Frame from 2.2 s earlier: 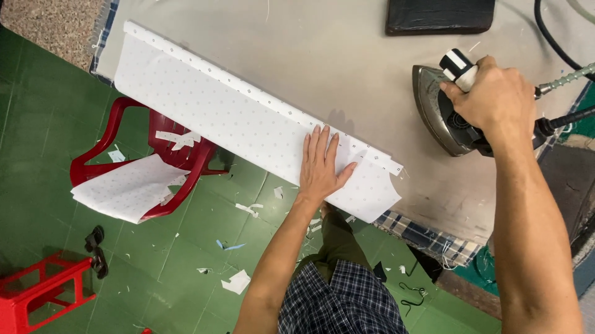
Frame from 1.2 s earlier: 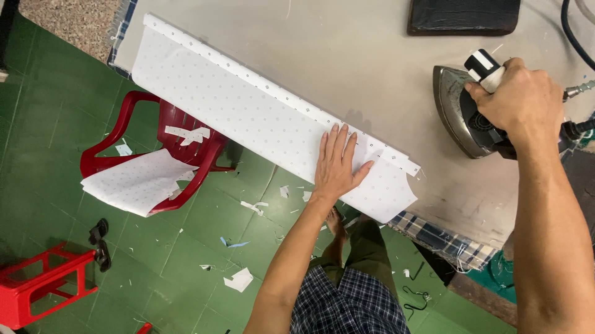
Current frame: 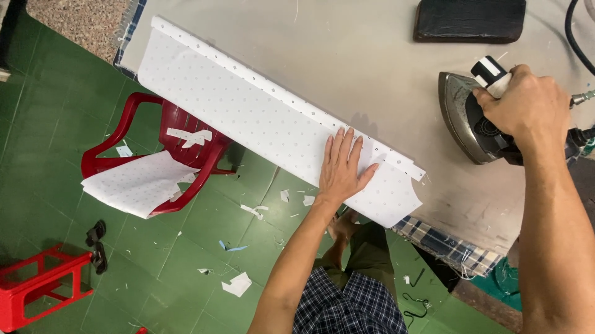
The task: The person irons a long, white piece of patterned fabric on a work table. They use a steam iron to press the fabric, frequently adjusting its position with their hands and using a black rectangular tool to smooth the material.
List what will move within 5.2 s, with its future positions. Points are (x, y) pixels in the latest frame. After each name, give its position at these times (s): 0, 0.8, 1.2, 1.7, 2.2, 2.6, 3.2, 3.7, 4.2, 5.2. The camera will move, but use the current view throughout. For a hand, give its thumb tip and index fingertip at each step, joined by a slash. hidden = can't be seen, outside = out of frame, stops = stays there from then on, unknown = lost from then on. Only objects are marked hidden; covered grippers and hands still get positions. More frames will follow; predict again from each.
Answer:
metal steam iron with white handle: (488, 117) (488, 117) (489, 117) (490, 111) (491, 108) (492, 108) (494, 104) (498, 115) (502, 141) (499, 141)
left hand: (378, 163)/(361, 138) (377, 162)/(360, 138) (376, 162)/(360, 138) (377, 162)/(360, 138) (376, 163)/(360, 138) (376, 162)/(360, 139) (376, 163)/(359, 137) (384, 180)/(377, 150) (402, 185)/(399, 154) (414, 192)/(410, 153)
right hand: (477, 89)/(514, 90) (477, 89)/(512, 90) (479, 89)/(515, 90) (481, 82)/(516, 84) (480, 80)/(517, 83) (480, 80)/(516, 80) (478, 78)/(512, 74) (486, 97)/(511, 92) (493, 134)/(516, 133) (489, 131)/(516, 133)

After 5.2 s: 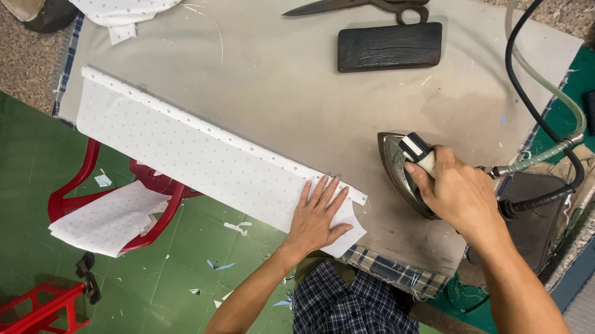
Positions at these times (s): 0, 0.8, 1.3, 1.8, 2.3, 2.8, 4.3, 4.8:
metal steam iron with white handle: (422, 176) (417, 193) (416, 195) (417, 196) (413, 203) (401, 215) stops
left hand: (354, 226)/(347, 187) (364, 247)/(365, 212) (386, 256)/(392, 224) (354, 226)/(349, 187) (354, 225)/(348, 184) (353, 224)/(348, 184) (336, 209)/(328, 175) (311, 195)/(301, 160)
right hand: (410, 168)/(439, 166) (406, 202)/(424, 182) (404, 202)/(424, 182) (404, 203)/(424, 182) (401, 213)/(429, 204) (387, 236)/(409, 206) (383, 232)/(408, 218) (383, 232)/(409, 220)

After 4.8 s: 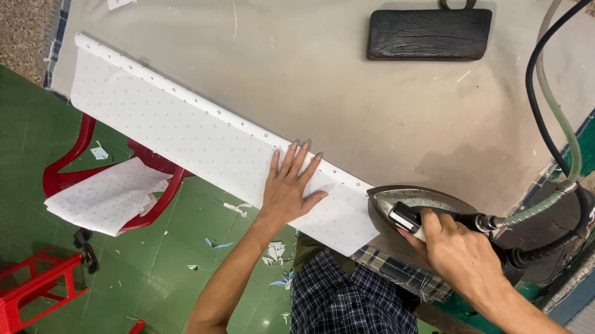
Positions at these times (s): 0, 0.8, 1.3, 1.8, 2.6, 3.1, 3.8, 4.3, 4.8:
metal steam iron with white handle: (420, 218) (421, 218) (428, 221) (411, 211) (413, 211) (414, 212) (399, 203) (391, 196) (385, 194)
left hand: (327, 192)/(320, 154) (351, 216)/(348, 174) (358, 217)/(358, 176) (356, 215)/(355, 175) (311, 182)/(303, 145) (311, 182)/(305, 144) (310, 180)/(303, 143) (299, 177)/(291, 141) (298, 174)/(290, 140)
right hand: (403, 237)/(432, 226) (403, 236)/(432, 226) (415, 241)/(441, 219) (396, 228)/(421, 210) (400, 229)/(427, 210) (400, 227)/(428, 208) (385, 217)/(413, 204) (377, 211)/(405, 197) (372, 207)/(398, 192)

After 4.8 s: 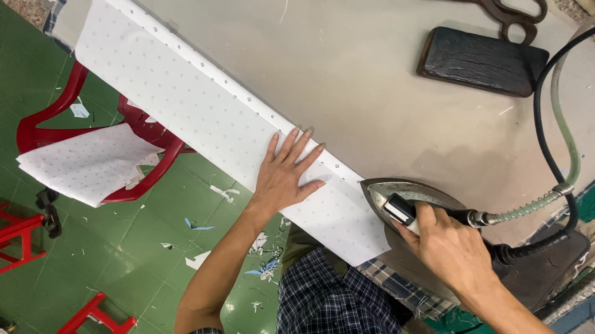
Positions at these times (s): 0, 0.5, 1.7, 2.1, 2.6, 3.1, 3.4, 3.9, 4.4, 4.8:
metal steam iron with white handle: (411, 215) (395, 202) (495, 184) (495, 185) (495, 185) (494, 186) (494, 185) (494, 185) (422, 214) (403, 214)
left hand: (326, 180)/(324, 144) (313, 170)/(310, 131) (307, 160)/(306, 127) stops
right hand: (397, 227)/(426, 216) (377, 210)/(405, 193) (486, 179)/(528, 159) (489, 178)/(529, 161) (490, 176)/(531, 159) (490, 176)/(531, 161) (491, 225)/(547, 201) (510, 212)/(533, 176) (414, 221)/(430, 189) (387, 220)/(415, 200)

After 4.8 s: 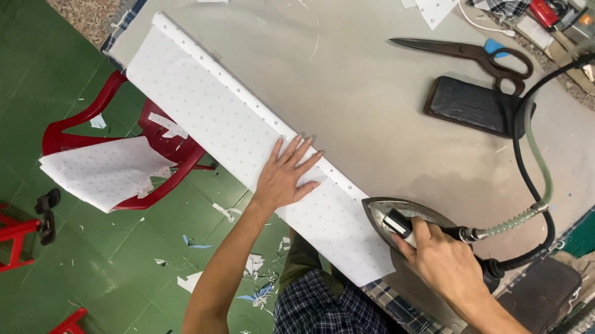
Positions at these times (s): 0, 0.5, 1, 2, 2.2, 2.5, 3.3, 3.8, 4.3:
metal steam iron with white handle: (409, 237) (414, 236) (412, 236) (380, 204) (378, 202) (378, 200) (402, 223) (389, 212) (373, 197)
left hand: (321, 182)/(323, 152) (306, 170)/(301, 138) (316, 184)/(317, 151) (312, 178)/(313, 148) (297, 164)/(297, 134) (289, 159)/(288, 129) (315, 194)/(317, 160) (316, 189)/(317, 158) (291, 168)/(290, 137)
right hand: (394, 240)/(421, 224) (439, 291)/(443, 258) (404, 251)/(420, 221) (367, 207)/(387, 191) (363, 204)/(383, 188) (360, 206)/(381, 188) (388, 231)/(409, 213) (372, 217)/(396, 203) (355, 200)/(378, 188)

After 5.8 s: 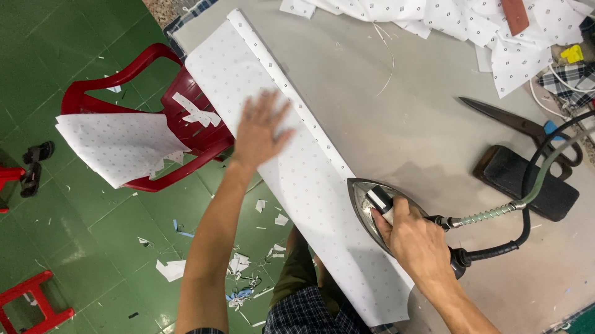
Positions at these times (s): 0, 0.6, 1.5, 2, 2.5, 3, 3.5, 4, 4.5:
metal steam iron with white handle: (390, 218) (389, 215) (414, 250) (415, 255) (407, 239) (401, 224) (400, 225) (389, 211) (381, 198)
left hand: (293, 130)/(290, 101) (335, 201)/(342, 165) (338, 198)/(344, 167) (351, 220)/(357, 184) (351, 216)/(357, 182) (297, 146)/(288, 116) (336, 201)/(344, 169) (336, 195)/(343, 166) (308, 146)/(314, 118)
right hand: (374, 215)/(401, 214) (372, 215)/(397, 208) (398, 252)/(421, 244) (400, 259)/(422, 245) (391, 245)/(416, 230) (394, 252)/(418, 229) (403, 254)/(416, 222) (371, 215)/(395, 198) (372, 219)/(394, 194)

